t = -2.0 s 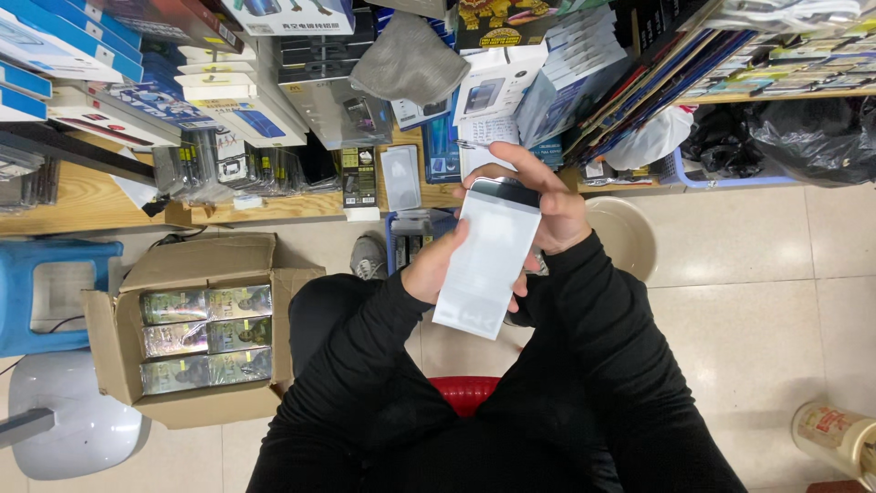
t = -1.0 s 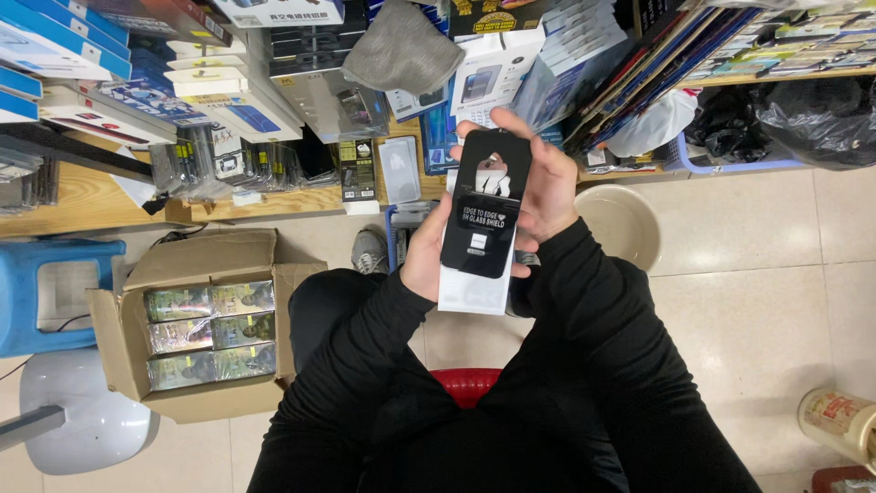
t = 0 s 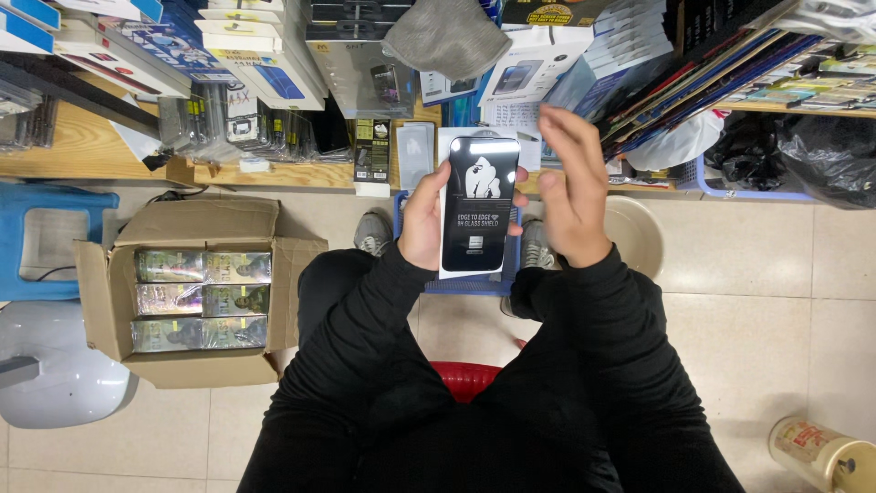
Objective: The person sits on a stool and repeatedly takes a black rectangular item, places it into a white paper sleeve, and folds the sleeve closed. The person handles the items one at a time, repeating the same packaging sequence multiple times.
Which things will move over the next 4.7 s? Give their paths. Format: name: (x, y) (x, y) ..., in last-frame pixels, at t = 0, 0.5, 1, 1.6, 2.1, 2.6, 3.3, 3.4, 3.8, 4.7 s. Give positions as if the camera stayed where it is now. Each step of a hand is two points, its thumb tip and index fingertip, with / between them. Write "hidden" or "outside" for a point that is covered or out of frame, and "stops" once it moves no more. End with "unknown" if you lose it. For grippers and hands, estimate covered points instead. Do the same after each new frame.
white paper sleeve: (475, 204) (473, 203) (415, 155) (473, 204) (450, 182) (473, 205) (481, 214) (479, 213) (468, 199) (411, 156)
black glass screen protector: (480, 204) (480, 203) (426, 168) (476, 208) (457, 188) (474, 211) (482, 218) (481, 220) (470, 202) (412, 160)
left hand: (454, 166)/(506, 165) (453, 167)/(491, 161) (381, 130)/(450, 124) (445, 150)/(497, 157) (436, 134)/(476, 139) (437, 146)/(477, 161) (458, 171)/(488, 161) (447, 170)/(478, 164) (432, 156)/(501, 165) (368, 115)/(431, 103)
right hand: (551, 175)/(540, 126) (493, 231)/(481, 158) (434, 309)/(405, 258) (485, 257)/(458, 200) (451, 294)/(422, 237) (471, 267)/(446, 215) (484, 241)/(472, 171) (493, 228)/(479, 160) (521, 209)/(517, 136) (474, 270)/(450, 202)

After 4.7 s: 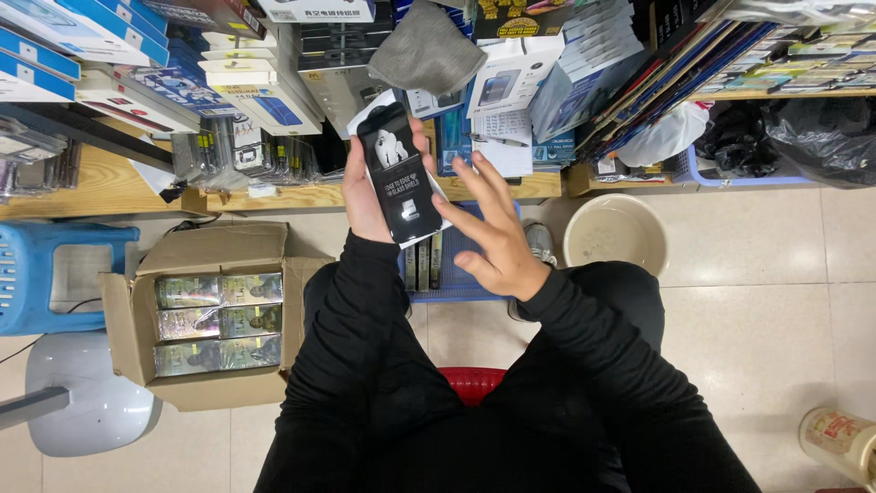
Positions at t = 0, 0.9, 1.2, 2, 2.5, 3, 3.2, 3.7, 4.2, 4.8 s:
white paper sleeve: (398, 168) (407, 171) (412, 174) (411, 180) (450, 217) (432, 194) (413, 185) (460, 220) (461, 193) (463, 180)
black glass screen protector: (400, 173) (410, 171) (415, 173) (423, 178) (471, 210) (450, 187) (432, 178) (483, 220) (484, 201) (481, 195)
left hand: (356, 134)/(413, 118) (361, 145)/(386, 112) (365, 148)/(390, 115) (380, 142)/(404, 111) (441, 173)/(469, 141) (436, 161)/(442, 122) (415, 148)/(419, 115) (491, 210)/(486, 149) (493, 232)/(460, 133) (499, 237)/(452, 130)
right hand: (458, 268)/(432, 206) (435, 291)/(408, 240) (433, 292)/(407, 244) (441, 306)/(412, 259) (486, 244)/(452, 196) (482, 260)/(447, 214) (461, 289)/(427, 256) (508, 222)/(466, 182) (523, 190)/(491, 146) (497, 205)/(483, 148)

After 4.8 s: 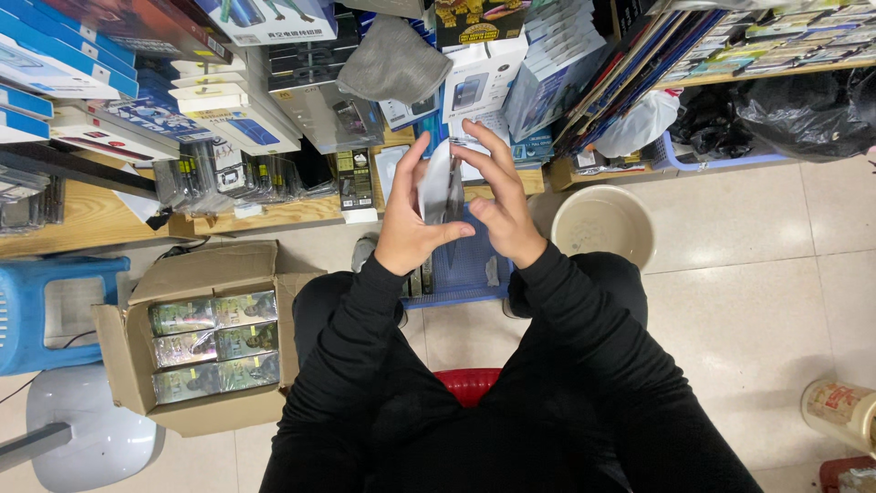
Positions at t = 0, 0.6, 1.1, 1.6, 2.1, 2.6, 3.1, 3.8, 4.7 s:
white paper sleeve: (435, 185) (412, 187) (424, 192) stops
black glass screen protector: (453, 199) (504, 184) (493, 188) stops
left hand: (475, 238)/(421, 137) (436, 179)/(406, 133) (450, 193)/(424, 148) (449, 192)/(424, 152) (450, 193)/(423, 149) (451, 195)/(427, 154) (451, 195)/(424, 151) (453, 190)/(428, 149) (454, 184)/(439, 158)
right hand: (467, 208)/(451, 152) (553, 139)/(482, 120) (543, 144)/(474, 127) (537, 139)/(470, 125) (538, 138)/(472, 124) (539, 144)/(473, 128) (540, 146)/(471, 132) (537, 137)/(466, 134) (536, 139)/(473, 124)

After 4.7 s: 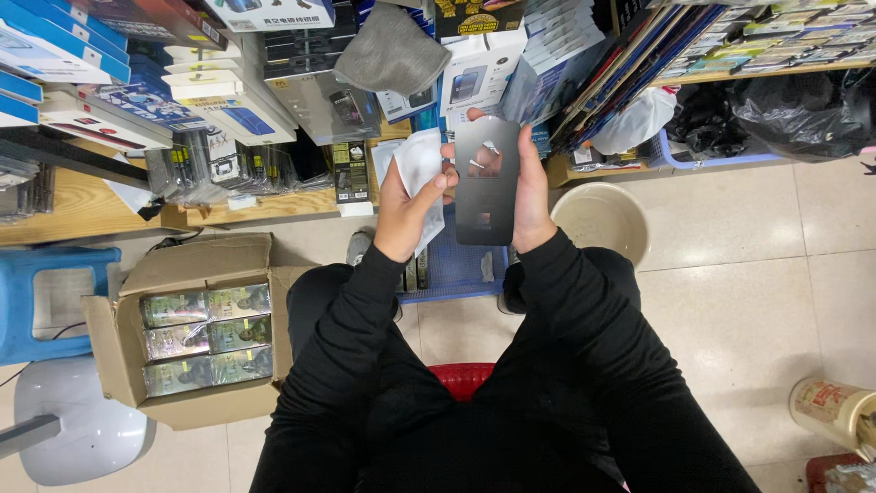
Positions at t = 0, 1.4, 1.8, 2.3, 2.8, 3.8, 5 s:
white paper sleeve: (422, 188) (443, 182) (435, 205) (429, 213) (427, 211) (410, 197) (361, 183)
black glass screen protector: (486, 181) (463, 172) (441, 197) (436, 213) (435, 210) (417, 193) (367, 174)
left hand: (450, 178)/(436, 152) (461, 194)/(455, 147) (427, 161)/(462, 170) (402, 178)/(459, 183) (402, 178)/(455, 181) (380, 157)/(440, 151) (325, 142)/(378, 132)
right hand: (532, 135)/(470, 119) (458, 176)/(475, 125) (472, 162)/(463, 137) (477, 182)/(463, 160) (469, 186)/(457, 160) (444, 203)/(436, 143) (419, 285)/(385, 242)

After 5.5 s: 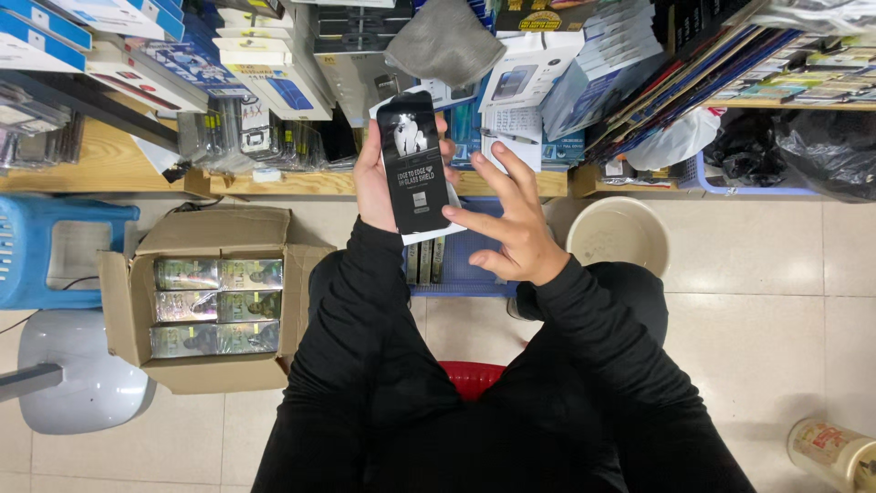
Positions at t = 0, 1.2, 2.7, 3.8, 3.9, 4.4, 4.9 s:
white paper sleeve: (416, 168) (456, 202) (450, 190) (464, 175) (467, 177) (479, 181) (474, 182)
black glass screen protector: (413, 163) (458, 180) (567, 191) (544, 190) (537, 191) (549, 191) (591, 152)
left hand: (374, 120)/(440, 117) (419, 149)/(481, 146) (459, 156)/(465, 153) (482, 168)/(489, 164) (483, 172)/(492, 169) (490, 180)/(500, 174) (490, 178)/(495, 173)
right hand: (470, 267)/(445, 218) (519, 209)/(489, 156) (630, 146)/(553, 116) (592, 162)/(542, 124) (571, 169)/(535, 124) (590, 147)/(546, 116) (669, 123)/(626, 86)

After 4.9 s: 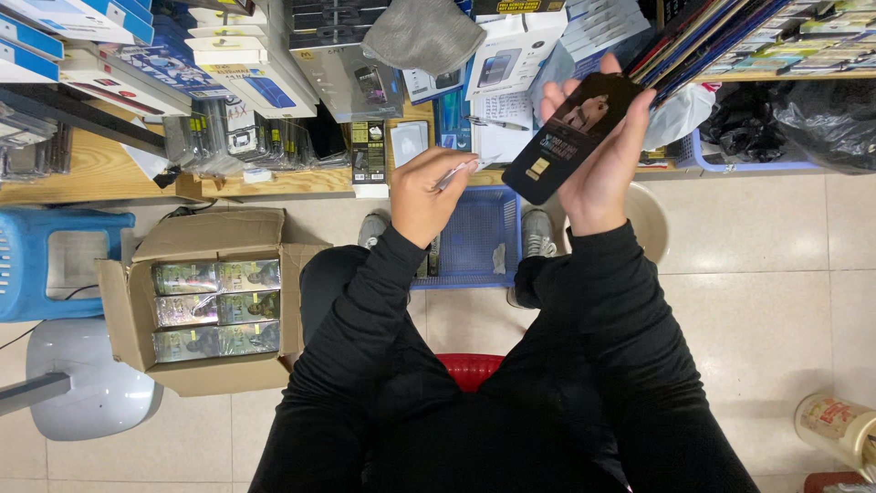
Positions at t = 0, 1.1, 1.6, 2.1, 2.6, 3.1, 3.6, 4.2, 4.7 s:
white paper sleeve: (454, 174) (471, 181) (472, 182) (461, 204) (470, 193) (466, 199) (461, 187) (468, 140) (462, 137)
black glass screen protector: (572, 137) (532, 143) (524, 148) (467, 179) (472, 184) hidden hidden hidden hidden
left hand: (471, 169)/(476, 164) (478, 179)/(485, 179) (487, 181)/(490, 178) (470, 160)/(468, 161) (476, 170)/(472, 163) (477, 175)/(471, 165) (460, 161)/(454, 147) (461, 157)/(429, 135) (442, 144)/(426, 129)
right hand: (649, 103)/(605, 66) (595, 101)/(601, 95) (550, 116)/(579, 101) (492, 163)/(489, 122) (490, 170)/(484, 138) (484, 174)/(481, 155) (476, 168)/(478, 139) (465, 151)/(502, 140) (483, 138)/(497, 137)

